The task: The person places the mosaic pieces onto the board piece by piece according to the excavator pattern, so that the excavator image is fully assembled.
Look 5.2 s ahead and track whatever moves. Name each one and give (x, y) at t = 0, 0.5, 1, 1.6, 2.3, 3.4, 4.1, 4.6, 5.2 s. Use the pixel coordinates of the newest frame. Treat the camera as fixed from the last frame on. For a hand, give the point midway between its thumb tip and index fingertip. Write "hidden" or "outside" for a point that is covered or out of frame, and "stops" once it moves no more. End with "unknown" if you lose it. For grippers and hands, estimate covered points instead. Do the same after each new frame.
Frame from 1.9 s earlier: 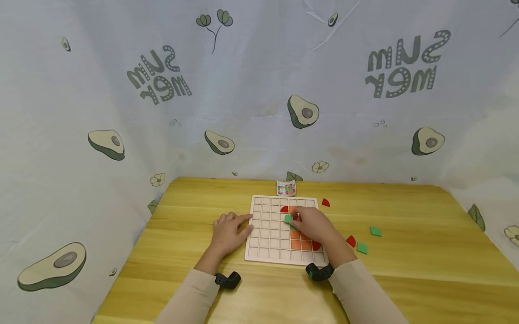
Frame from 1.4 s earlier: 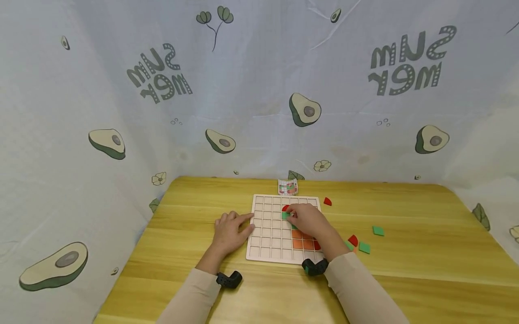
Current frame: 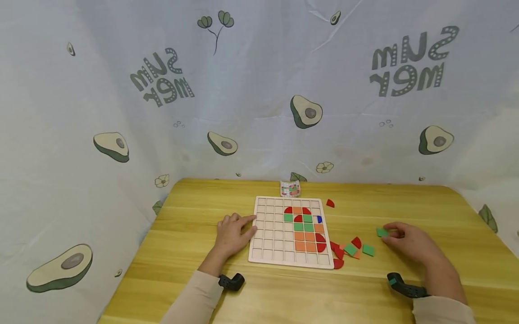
green square tile: (382, 232) (374, 230) (344, 223) (308, 221) (289, 225) stops
right hand: (395, 233) (388, 231) (356, 230) (319, 232) (299, 229) (336, 213) (341, 207) (342, 208) (336, 208)

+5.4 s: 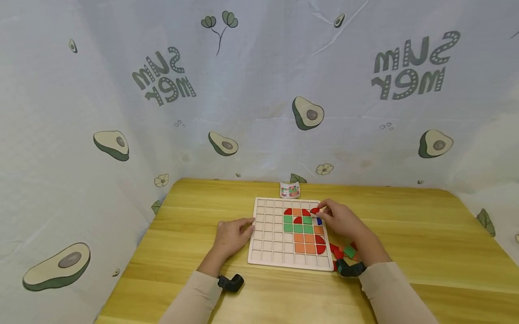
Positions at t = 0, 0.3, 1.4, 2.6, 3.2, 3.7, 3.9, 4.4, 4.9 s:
red quarter-circle tile: (315, 211) (301, 222) (288, 238) stops
red quarter-circle tile: (356, 245) (356, 245) (356, 245) (356, 244) (355, 238) (350, 236) (350, 239) (339, 233) (302, 241)
right hand: (327, 214) (314, 226) (299, 241) (365, 242) (365, 243) (360, 241) (363, 242) (350, 241) (315, 249)

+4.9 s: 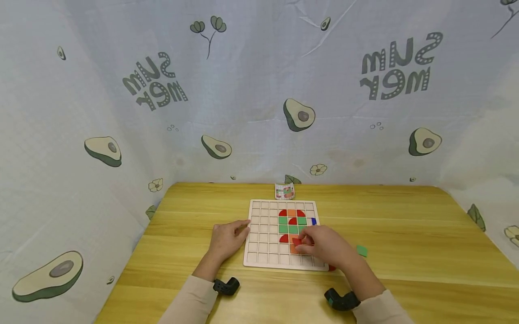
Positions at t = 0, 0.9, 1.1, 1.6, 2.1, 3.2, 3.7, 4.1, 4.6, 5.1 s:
red quarter-circle tile: (297, 241) (284, 246) stops
orange square tile: hidden hidden hidden hidden hidden (333, 239) (292, 225) (276, 220) stops
green square tile: (344, 250) (344, 250) (344, 250) (344, 250) (344, 250) hidden hidden (351, 242) stops
right hand: (309, 249) (295, 253) (296, 252) (330, 240) (351, 254) (344, 245) (304, 230) (287, 224) (284, 222) (302, 217)

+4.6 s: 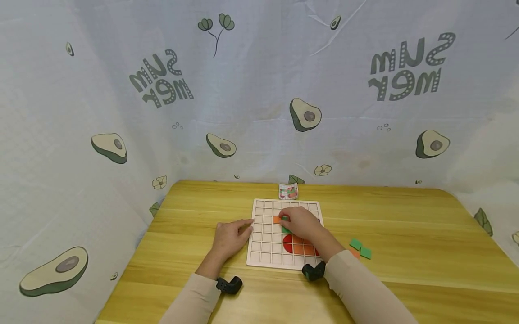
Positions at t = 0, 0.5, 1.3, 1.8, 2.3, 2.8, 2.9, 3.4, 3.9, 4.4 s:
green square tile: (355, 245) (355, 245) (355, 245) (356, 242) (352, 239) (323, 227) (314, 226) (277, 224) (267, 219) (268, 219)
right hand: (288, 222) (306, 217) (366, 243) (367, 247) (363, 244) (333, 233) (325, 231) (287, 228) (277, 222) (282, 219)

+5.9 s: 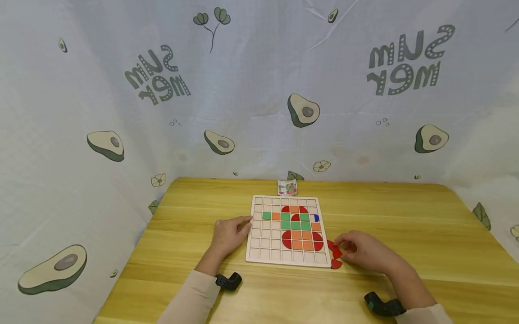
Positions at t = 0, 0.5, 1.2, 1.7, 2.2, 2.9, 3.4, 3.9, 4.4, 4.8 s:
red quarter-circle tile: (337, 253) (334, 252) (337, 247) (306, 233) (270, 214) (258, 214) stops
right hand: (348, 255) (346, 253) (349, 254) (316, 240) (280, 219) (268, 216) (269, 219) (276, 218) (281, 216) (306, 222)

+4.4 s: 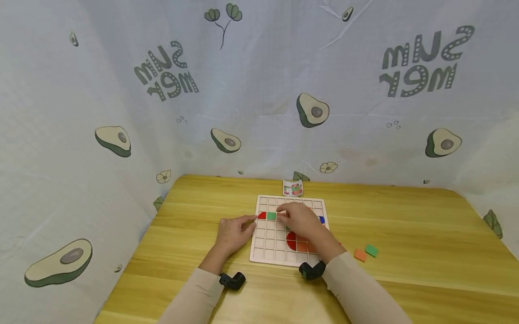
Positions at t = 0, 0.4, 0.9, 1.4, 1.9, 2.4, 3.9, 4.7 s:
green square tile: (371, 250) (371, 250) (372, 250) (372, 251) (372, 251) (371, 249) (265, 229) (261, 222)
right hand: (286, 217) (312, 224) (338, 237) (361, 243) (376, 255) (383, 255) (275, 233) (272, 224)

